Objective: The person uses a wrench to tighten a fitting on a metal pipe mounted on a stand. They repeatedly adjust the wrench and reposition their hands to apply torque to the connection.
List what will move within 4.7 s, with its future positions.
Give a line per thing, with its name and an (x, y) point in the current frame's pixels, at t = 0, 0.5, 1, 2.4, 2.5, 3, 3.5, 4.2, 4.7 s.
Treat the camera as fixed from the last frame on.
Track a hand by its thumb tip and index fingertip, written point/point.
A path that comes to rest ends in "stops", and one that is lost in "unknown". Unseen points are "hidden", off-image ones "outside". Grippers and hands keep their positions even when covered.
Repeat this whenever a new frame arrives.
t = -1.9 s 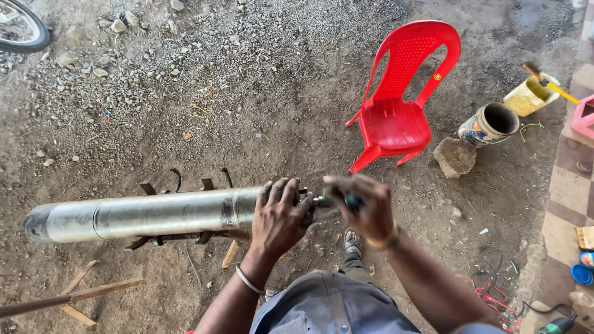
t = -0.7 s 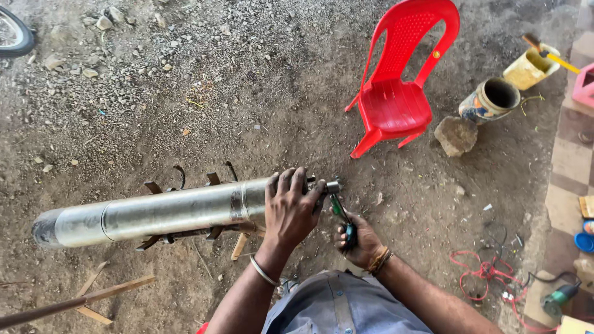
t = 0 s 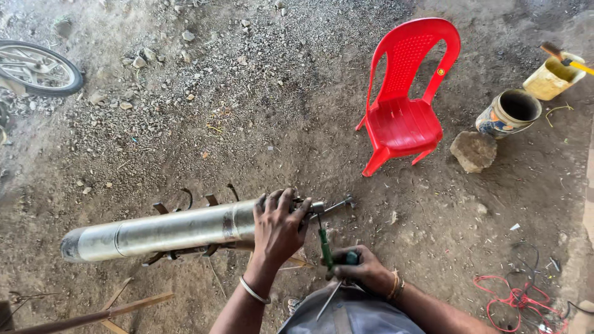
green-handled screwdriver: (325, 245) (314, 189) stops
teal T-handle wrench: (349, 260) (332, 193) (354, 190) (350, 215) stops
left hand: (308, 217)/(309, 199) (304, 213)/(304, 201) (300, 215)/(302, 201) (301, 221)/(283, 190) (300, 220)/(284, 191) (290, 215)/(286, 190) stops
right hand: (337, 270)/(327, 261) (310, 191)/(322, 192) (338, 188)/(336, 188) (342, 221)/(334, 211) (342, 221)/(335, 210) (347, 199)/(339, 210) (356, 233)/(359, 199) (347, 221)/(350, 198) (344, 225)/(349, 208)

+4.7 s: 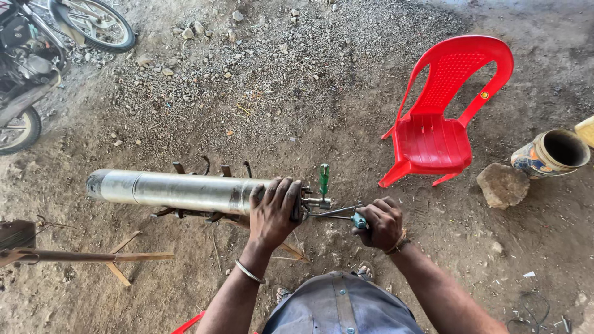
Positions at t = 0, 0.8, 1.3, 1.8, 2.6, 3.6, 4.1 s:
green-handled screwdriver: (324, 182) (324, 182) (324, 182) (324, 182) (326, 223) (325, 178) (321, 188)
teal T-handle wrench: (358, 221) (359, 219) (359, 220) (352, 186) (344, 237) (340, 182) (343, 200)
left hand: (300, 210)/(296, 181) (299, 207)/(295, 180) (299, 214)/(292, 176) (300, 215)/(297, 180) (301, 220)/(312, 192) (327, 220)/(292, 181) (323, 211)/(289, 179)
right hand: (350, 226)/(360, 212) (349, 219)/(358, 215) (355, 221)/(356, 216) (342, 181)/(326, 180) (325, 234)/(332, 223) (321, 161)/(322, 160) (332, 169)/(326, 168)

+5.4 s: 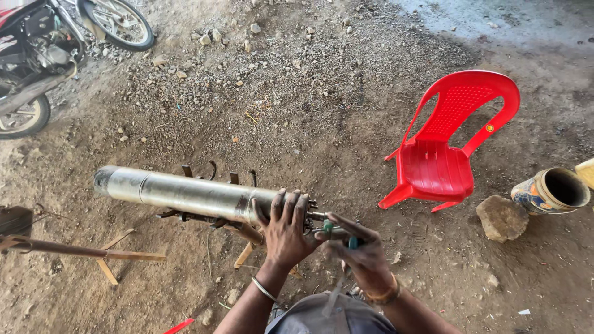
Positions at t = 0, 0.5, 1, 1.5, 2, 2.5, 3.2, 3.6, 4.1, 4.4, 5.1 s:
green-handled screwdriver: (328, 226) (330, 198) stops
teal T-handle wrench: (353, 244) (349, 195) (384, 228) (361, 231) (357, 226) (362, 223) (370, 214) (373, 212) (381, 208) (382, 209) (373, 225)
left hand: (321, 230)/(303, 194) (333, 228)/(303, 195) (332, 229)/(302, 194) (331, 231)/(302, 197) (329, 228)/(301, 196) (306, 227)/(299, 191) (311, 226)/(309, 197) (309, 218)/(313, 193) (314, 218)/(315, 194) (316, 223)/(320, 195) (318, 222)/(318, 199)
right hand: (329, 245)/(332, 213) (329, 184)/(331, 181) (366, 222)/(367, 219) (346, 223)/(349, 219) (350, 216)/(347, 211) (354, 212)/(355, 210) (365, 196)/(366, 205) (369, 198)/(371, 202) (380, 193)/(381, 202) (379, 191)/(384, 198) (364, 234)/(360, 216)

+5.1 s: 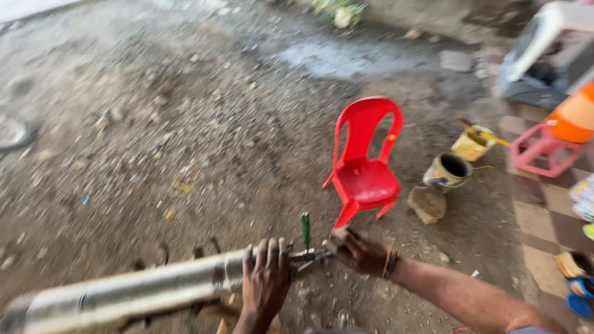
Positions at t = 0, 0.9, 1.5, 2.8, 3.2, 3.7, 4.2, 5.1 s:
teal T-handle wrench: (338, 245) (331, 253) (331, 254) (362, 240) (360, 263) (208, 226) (260, 220) (262, 225)
left hand: (287, 263)/(280, 239) (283, 268)/(271, 240) (280, 264)/(269, 239) (281, 279)/(267, 239) (343, 299)/(318, 261) (249, 262)/(227, 245) (259, 256)/(248, 258) (257, 261)/(250, 251)
right hand: (333, 257)/(324, 241) (330, 252)/(320, 242) (328, 255)/(325, 247) (344, 240)/(334, 236) (345, 265)/(337, 261) (303, 224)/(283, 229) (278, 228)/(281, 222) (274, 218)/(291, 223)

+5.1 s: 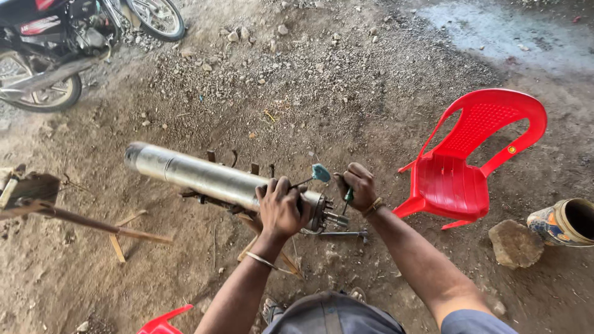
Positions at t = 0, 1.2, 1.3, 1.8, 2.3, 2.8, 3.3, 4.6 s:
green-handled screwdriver: (348, 198) (339, 250) (338, 248) (352, 194) (351, 195) (349, 192) (354, 193) (354, 193)
teal T-handle wrench: (320, 173) (325, 171) (324, 171) (321, 170) (319, 170) (317, 172) (354, 249) (373, 222)
left hand: (303, 201)/(301, 191) (308, 200)/(306, 189) (307, 199)/(306, 188) (304, 198)/(304, 186) (303, 198)/(303, 188) (301, 196)/(301, 183) (320, 264)/(314, 266) (318, 218)/(320, 185)
right hand: (333, 172)/(347, 184) (336, 269)/(331, 250) (332, 267)/(329, 254) (347, 192)/(349, 176) (343, 196)/(345, 179) (344, 191)/(354, 165) (359, 265)/(357, 232) (356, 215)/(353, 212)

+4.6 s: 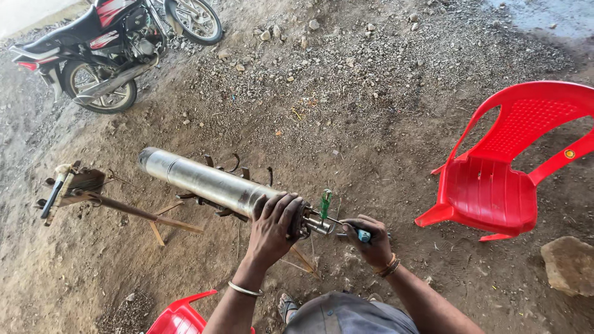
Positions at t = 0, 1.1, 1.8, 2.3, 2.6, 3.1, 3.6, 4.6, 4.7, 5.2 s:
teal T-handle wrench: (362, 235) (359, 235) (364, 235) (371, 227) (368, 231) (380, 228) (385, 223) (383, 233) (379, 232) (400, 241)
left hand: (300, 229)/(299, 197) (302, 227)/(302, 197) (303, 227)/(312, 201) (307, 225)/(314, 202) (302, 225)/(317, 203) (307, 224)/(316, 205) (309, 225)/(321, 208) (311, 227)/(318, 208) (318, 239)/(317, 212) (318, 253)/(322, 207)
right hand: (345, 227)/(343, 223) (342, 233)/(340, 214) (351, 217)/(362, 229) (358, 211)/(361, 219) (361, 213)/(370, 213) (381, 211)/(381, 215) (382, 206)/(384, 216) (375, 216)/(373, 225) (369, 213)/(373, 225) (383, 229)/(397, 237)

